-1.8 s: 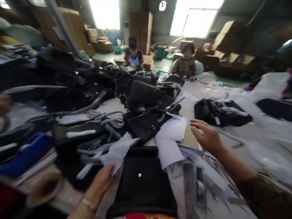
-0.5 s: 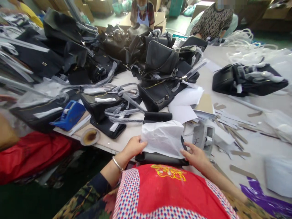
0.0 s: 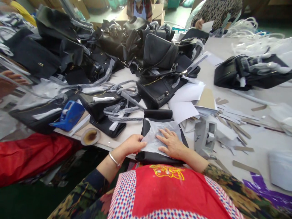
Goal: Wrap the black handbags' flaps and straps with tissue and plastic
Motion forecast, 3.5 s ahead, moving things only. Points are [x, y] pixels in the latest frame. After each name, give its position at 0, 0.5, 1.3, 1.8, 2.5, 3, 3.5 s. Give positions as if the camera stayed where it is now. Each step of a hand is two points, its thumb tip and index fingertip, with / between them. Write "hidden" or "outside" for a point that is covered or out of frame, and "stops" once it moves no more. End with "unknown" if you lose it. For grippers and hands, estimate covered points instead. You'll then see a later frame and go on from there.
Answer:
white tissue sheet: [161, 136] [156, 130] [153, 142] [153, 137] stops
stiff white paper sheet: [183, 111] [183, 111] [183, 111] [183, 113] [213, 82] [191, 90] [187, 91]
left hand: [146, 144]/[146, 146] [179, 141]/[179, 132] [155, 149]/[159, 137] [155, 148]/[158, 137] [153, 144]/[156, 136] [151, 140]/[157, 136] [155, 148]/[159, 136]
right hand: [158, 148]/[156, 136] [157, 140]/[155, 136] [164, 148]/[166, 137] [188, 114]/[186, 117] [219, 89]/[218, 91] [201, 88]/[199, 90] [171, 120]/[170, 118]

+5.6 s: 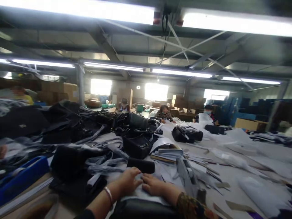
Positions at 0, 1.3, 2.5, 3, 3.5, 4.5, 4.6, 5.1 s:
black flap handbag: [141, 198] [148, 214] [136, 199] outside outside stops
white tissue sheet: [142, 193] [149, 190] [138, 206] outside outside outside outside outside
left hand: [141, 182]/[142, 176] outside unknown
right hand: [141, 188]/[139, 178] [144, 194]/[142, 183] [137, 214]/[138, 191] outside/[140, 201] unknown

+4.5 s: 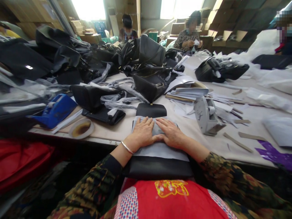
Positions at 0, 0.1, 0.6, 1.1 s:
left hand: [163, 137]/[155, 122] [162, 137]/[155, 122] [157, 143]/[154, 126] [133, 127]/[134, 127]

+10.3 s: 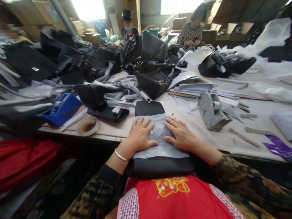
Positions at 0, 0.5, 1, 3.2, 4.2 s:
white rolled padding strip: hidden hidden hidden [276, 138] [145, 114]
left hand: [159, 144]/[155, 124] [160, 145]/[156, 124] [163, 137]/[158, 121] [156, 135]/[153, 121] [159, 140]/[154, 123]
right hand: [166, 136]/[165, 123] [172, 126]/[174, 121] [167, 123]/[166, 115] outside [160, 115]/[157, 112]

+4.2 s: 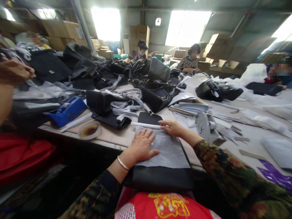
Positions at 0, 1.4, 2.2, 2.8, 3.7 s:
black flap handbag: [160, 158] [160, 158] [159, 157] [153, 162] [148, 165]
white rolled padding strip: [147, 125] [153, 130] [155, 130] hidden hidden
left hand: [160, 152]/[156, 135] [157, 144]/[152, 129] [158, 145]/[152, 131] [157, 144]/[153, 128] [144, 150]/[138, 137]
right hand: [161, 128]/[159, 125] [158, 132]/[155, 129] [147, 115]/[150, 114] [152, 123]/[155, 125] [153, 140]/[155, 142]

